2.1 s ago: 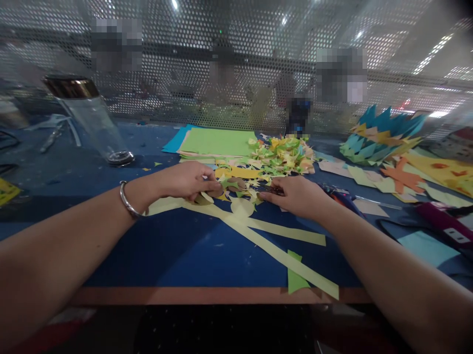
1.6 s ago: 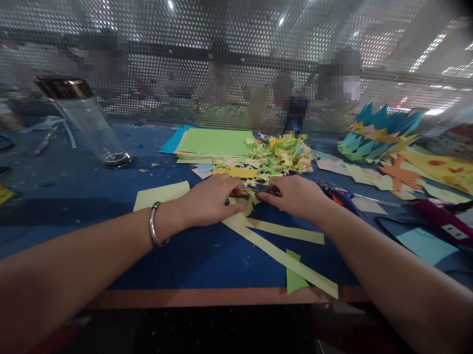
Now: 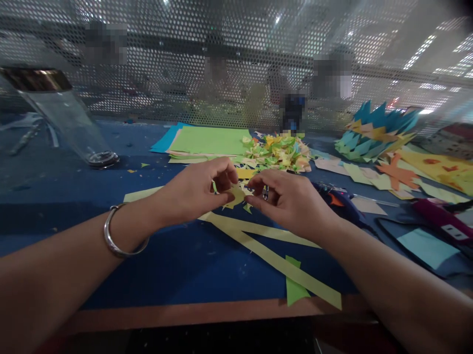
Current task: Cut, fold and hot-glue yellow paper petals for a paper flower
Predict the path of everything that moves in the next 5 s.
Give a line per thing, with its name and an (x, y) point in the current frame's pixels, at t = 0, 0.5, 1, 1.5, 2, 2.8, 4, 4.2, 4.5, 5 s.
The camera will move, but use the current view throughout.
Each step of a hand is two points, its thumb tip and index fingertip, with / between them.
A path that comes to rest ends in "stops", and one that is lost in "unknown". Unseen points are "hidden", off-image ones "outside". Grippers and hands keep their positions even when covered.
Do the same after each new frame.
pale yellow paper circle: (235, 196) (240, 192) (236, 186) (239, 183) (240, 186) (244, 184) (240, 192) (238, 196) (244, 193) (243, 194)
left hand: (234, 197)/(236, 188) (246, 179)/(248, 182) (243, 186)/(237, 180) (240, 181)/(242, 168) (252, 194)/(249, 173) (250, 189)/(232, 188) (248, 198)/(237, 189) (244, 204)/(239, 190) (232, 197)/(233, 188) (251, 197)/(246, 192)
right hand: (252, 198)/(254, 194) (260, 194)/(246, 194) (253, 196)/(245, 195) (249, 191)/(253, 190) (252, 192)/(256, 192) (248, 192)/(258, 192) (247, 202)/(254, 202) (247, 207)/(254, 206) (252, 202)/(258, 201) (249, 206)/(255, 207)

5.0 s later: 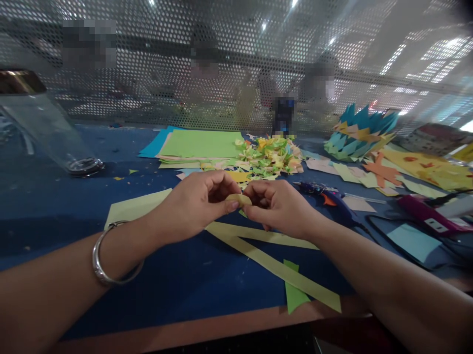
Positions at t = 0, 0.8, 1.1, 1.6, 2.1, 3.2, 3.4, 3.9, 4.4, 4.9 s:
pale yellow paper circle: (239, 200) (233, 192) (237, 185) (238, 185) (236, 192) (240, 183) (240, 183) (243, 185) (238, 190) (239, 189)
left hand: (247, 203)/(242, 198) (237, 179)/(225, 188) (243, 185)/(237, 181) (240, 180)/(236, 185) (241, 185)/(235, 190) (246, 190)/(244, 185) (246, 191)/(243, 188) (245, 192)/(245, 190) (247, 202)/(243, 190) (248, 201)/(244, 206)
right hand: (245, 212)/(251, 213) (245, 200)/(237, 197) (244, 198)/(240, 201) (243, 190)/(249, 190) (245, 199)/(245, 200) (241, 195)/(250, 192) (243, 192)/(249, 192) (243, 195)/(248, 190) (240, 199)/(249, 195) (244, 195)/(251, 194)

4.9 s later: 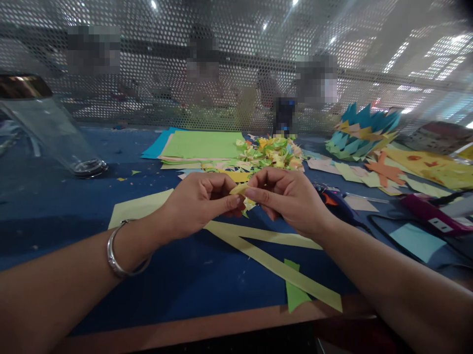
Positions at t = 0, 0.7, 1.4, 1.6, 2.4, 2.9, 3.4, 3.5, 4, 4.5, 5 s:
pale yellow paper circle: (239, 189) (245, 188) (223, 172) (225, 177) (239, 184) (232, 178) (231, 178) (231, 178) (230, 179) (229, 179) (224, 219)
small dark thread snips: hidden hidden (256, 197) (255, 196) (250, 190) (246, 176) (246, 181) (246, 181) (245, 183) (246, 183) (250, 180)
left hand: (248, 200)/(244, 205) (248, 190)/(247, 206) (230, 172)/(225, 179) (233, 177)/(228, 185) (248, 186)/(240, 191) (240, 181)/(233, 185) (238, 180)/(229, 186) (239, 181)/(230, 186) (239, 182)/(230, 188) (239, 183)/(232, 189) (216, 197)/(210, 201)
right hand: (244, 195)/(251, 194) (248, 190)/(256, 194) (264, 202)/(266, 202) (268, 200)/(269, 203) (252, 182)/(256, 193) (251, 177)/(250, 189) (247, 187)/(250, 196) (246, 188)/(250, 197) (246, 189)/(250, 199) (248, 188)/(251, 196) (249, 185)/(258, 194)

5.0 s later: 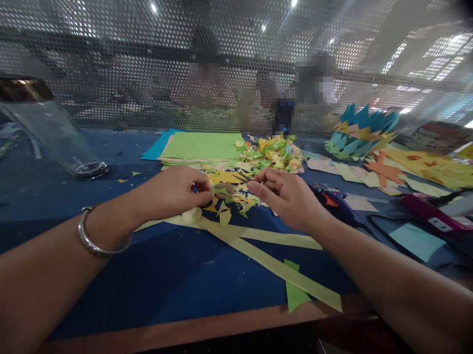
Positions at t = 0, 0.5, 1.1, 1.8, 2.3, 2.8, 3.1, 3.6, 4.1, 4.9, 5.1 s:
pale yellow paper circle: (191, 213) (194, 213) (222, 189) (227, 190) (231, 192) (231, 191) (234, 194) (241, 193) (244, 198) (231, 189) hidden
small dark thread snips: (249, 181) (255, 202) (253, 198) hidden hidden hidden hidden hidden hidden hidden hidden
left hand: (215, 198)/(210, 202) (197, 217)/(196, 208) (237, 187)/(218, 190) (243, 188)/(241, 193) (250, 202)/(250, 191) (251, 200)/(248, 182) (242, 201)/(236, 212) (238, 200)/(234, 211) (245, 204)/(246, 191) (241, 187)/(233, 191) (237, 188)/(234, 190)
right hand: (248, 185)/(258, 195) (250, 205)/(261, 204) (249, 199)/(250, 193) (243, 203)/(239, 204) (250, 196)/(250, 200) (249, 197)/(248, 196) (248, 198)/(249, 201) (248, 203)/(253, 206) (252, 208)/(260, 210) (246, 202)/(239, 197) (245, 202)/(237, 196)

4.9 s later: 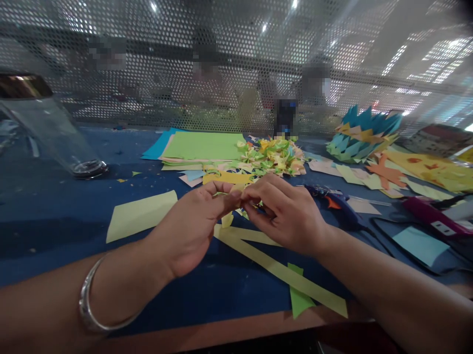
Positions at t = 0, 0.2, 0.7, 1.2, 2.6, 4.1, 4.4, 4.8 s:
pale yellow paper circle: (239, 192) hidden hidden hidden (245, 190) stops
left hand: (245, 188)/(237, 193) (242, 190)/(239, 191) (243, 194)/(237, 195) (245, 191)/(238, 198) (254, 200)/(249, 190) (252, 195)/(250, 201) (250, 193)/(251, 199) (242, 210)/(236, 205)
right hand: (251, 204)/(243, 199) (249, 204)/(241, 198) (247, 207)/(242, 201) (249, 207)/(244, 206) (252, 198)/(254, 191) (253, 195)/(259, 194) stops

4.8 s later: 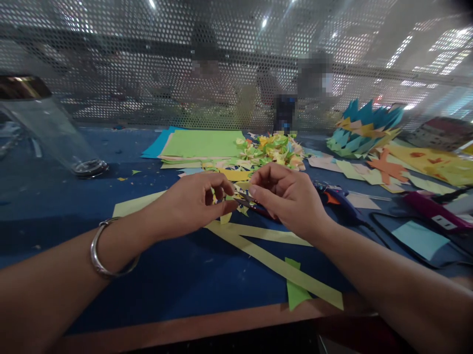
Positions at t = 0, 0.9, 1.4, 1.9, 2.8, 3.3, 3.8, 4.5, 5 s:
pale yellow paper circle: (244, 186) (234, 194) (236, 196) (236, 193) (240, 195) (237, 196) (238, 195) (233, 191) (238, 195)
left hand: (238, 206)/(233, 201) (232, 195)/(235, 193) (236, 194)/(236, 189) (236, 192)/(233, 187) (242, 192)/(238, 186) (241, 193)/(233, 185) (242, 189)/(230, 179) (236, 190)/(228, 183) (241, 192)/(241, 186)
right hand: (249, 192)/(256, 193) (249, 201)/(251, 202) (250, 202)/(248, 202) (248, 199)/(248, 199) (249, 198)/(251, 199) (247, 199)/(250, 200) (248, 198)/(250, 198) (247, 185)/(250, 193) (248, 188)/(251, 193)

